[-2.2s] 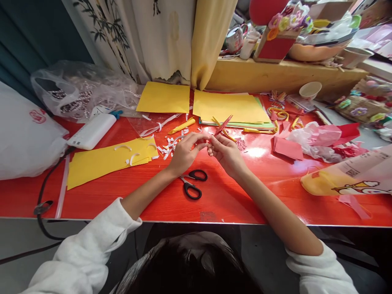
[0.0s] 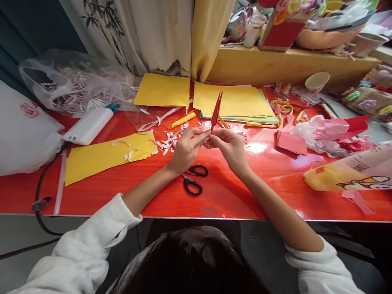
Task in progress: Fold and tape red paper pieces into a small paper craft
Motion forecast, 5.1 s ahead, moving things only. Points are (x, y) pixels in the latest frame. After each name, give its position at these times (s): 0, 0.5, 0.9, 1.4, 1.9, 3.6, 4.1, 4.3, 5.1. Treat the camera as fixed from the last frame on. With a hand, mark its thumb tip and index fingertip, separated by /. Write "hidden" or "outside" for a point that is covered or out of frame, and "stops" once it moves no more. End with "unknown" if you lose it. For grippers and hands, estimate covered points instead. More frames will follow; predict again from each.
folded red paper craft: (216, 114) (211, 116) (216, 118) (209, 122) (207, 120) (207, 140) stops
thin tape roll: hidden hidden hidden hidden hidden (186, 140) (188, 141) (188, 138) (193, 109)
left hand: (207, 140)/(214, 131) (205, 134)/(209, 131) (208, 143)/(210, 136) (205, 141)/(208, 140) (203, 140)/(207, 139) (185, 152)/(193, 142) (188, 153)/(187, 147) (188, 149)/(188, 144) (180, 111)/(182, 107)
right hand: (211, 136)/(208, 136) (210, 138)/(207, 137) (212, 137)/(212, 140) (210, 143)/(209, 145) (209, 140)/(204, 141) unknown

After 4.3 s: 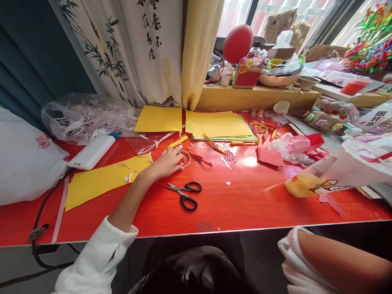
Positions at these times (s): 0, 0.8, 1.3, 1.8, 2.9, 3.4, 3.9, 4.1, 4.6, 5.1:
folded red paper craft: (199, 158) (199, 158) (199, 158) (199, 158) (199, 158) (199, 158) (199, 158) (199, 158) (200, 172) (199, 155)
thin tape roll: (183, 159) (186, 139) (185, 143) (192, 150) (196, 161) (250, 142) (251, 159) (252, 165) stops
left hand: (184, 168)/(184, 164) (176, 139)/(177, 135) (188, 150)/(187, 149) (189, 148)/(191, 146) (187, 157)/(193, 158) (191, 156)/(197, 147) (197, 168)/(203, 157) (198, 168)/(203, 157) (195, 167)/(204, 157) (198, 160)/(199, 149)

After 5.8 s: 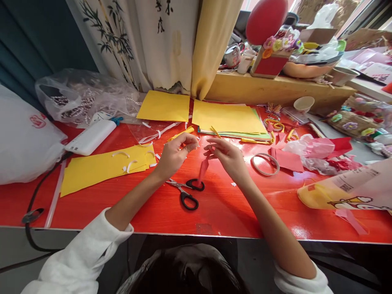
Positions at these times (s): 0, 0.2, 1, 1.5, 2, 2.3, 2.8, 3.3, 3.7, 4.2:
folded red paper craft: (203, 168) (204, 168) (204, 163) (201, 164) (198, 166) (198, 167) (200, 173) (215, 170) (211, 161) (219, 134)
left hand: (197, 144)/(197, 145) (199, 146)/(201, 145) (203, 151)/(207, 153) (199, 148)/(206, 146) (202, 152)/(206, 153) (203, 151)/(206, 151) (200, 148)/(202, 139) (205, 153)/(208, 141) (198, 146)/(201, 134) (202, 149)/(200, 137)
right hand: (212, 148)/(207, 144) (211, 150)/(209, 149) (205, 152)/(202, 158) (206, 151)/(205, 159) (206, 153)/(206, 160) (206, 153)/(205, 160) (201, 155)/(199, 153) (207, 149)/(204, 156) (206, 152)/(201, 146) (212, 143)/(210, 147)

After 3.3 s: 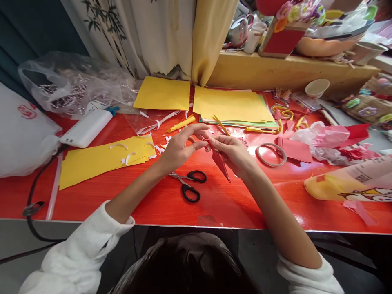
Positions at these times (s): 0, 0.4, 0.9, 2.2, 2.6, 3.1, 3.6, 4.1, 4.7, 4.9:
folded red paper craft: (219, 161) (216, 151) (226, 118) (202, 116) (201, 116) (218, 114) (210, 117) (205, 116) (199, 119) (199, 120)
left hand: (206, 143)/(210, 129) (200, 135)/(202, 121) (204, 139)/(201, 125) (200, 144)/(204, 127) (202, 143)/(204, 124) (200, 135)/(203, 132) (200, 135)/(202, 133) (204, 137)/(202, 140) stops
right hand: (209, 138)/(206, 146) (208, 141)/(203, 135) (215, 132)/(213, 136) (208, 140)/(207, 136) (208, 140)/(207, 136) (216, 136)/(222, 135) (211, 140)/(206, 139) (205, 143)/(202, 144) (202, 146)/(200, 147) (202, 147)/(199, 148)

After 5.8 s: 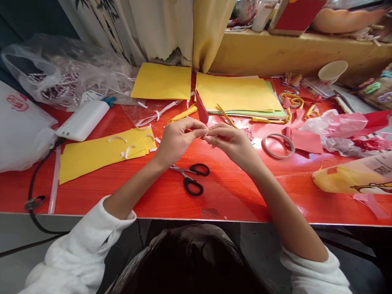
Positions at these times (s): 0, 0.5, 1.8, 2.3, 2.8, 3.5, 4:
folded red paper craft: (202, 110) (203, 108) (207, 124) (209, 134) (209, 129) stops
left hand: (211, 130)/(210, 133) (210, 130)/(210, 133) (207, 125)/(206, 133) (196, 118)/(200, 112) (205, 133)/(208, 128) (203, 134)/(208, 130) (203, 135)/(208, 132)
right hand: (205, 139)/(202, 139) (206, 138)/(203, 138) (208, 135)/(204, 136) (210, 133)/(206, 136) stops

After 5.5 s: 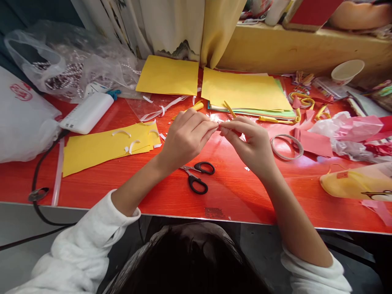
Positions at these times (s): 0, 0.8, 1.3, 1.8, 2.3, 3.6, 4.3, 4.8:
folded red paper craft: (220, 129) (219, 129) (219, 129) (240, 112) (240, 110) (239, 108) (229, 115) (229, 119)
left hand: (214, 131)/(217, 126) (214, 132)/(216, 129) (214, 129)/(219, 129) (215, 129)/(219, 131) (214, 130)/(217, 132) (215, 128)/(217, 133) (216, 123)/(218, 127) (215, 126)/(221, 127)

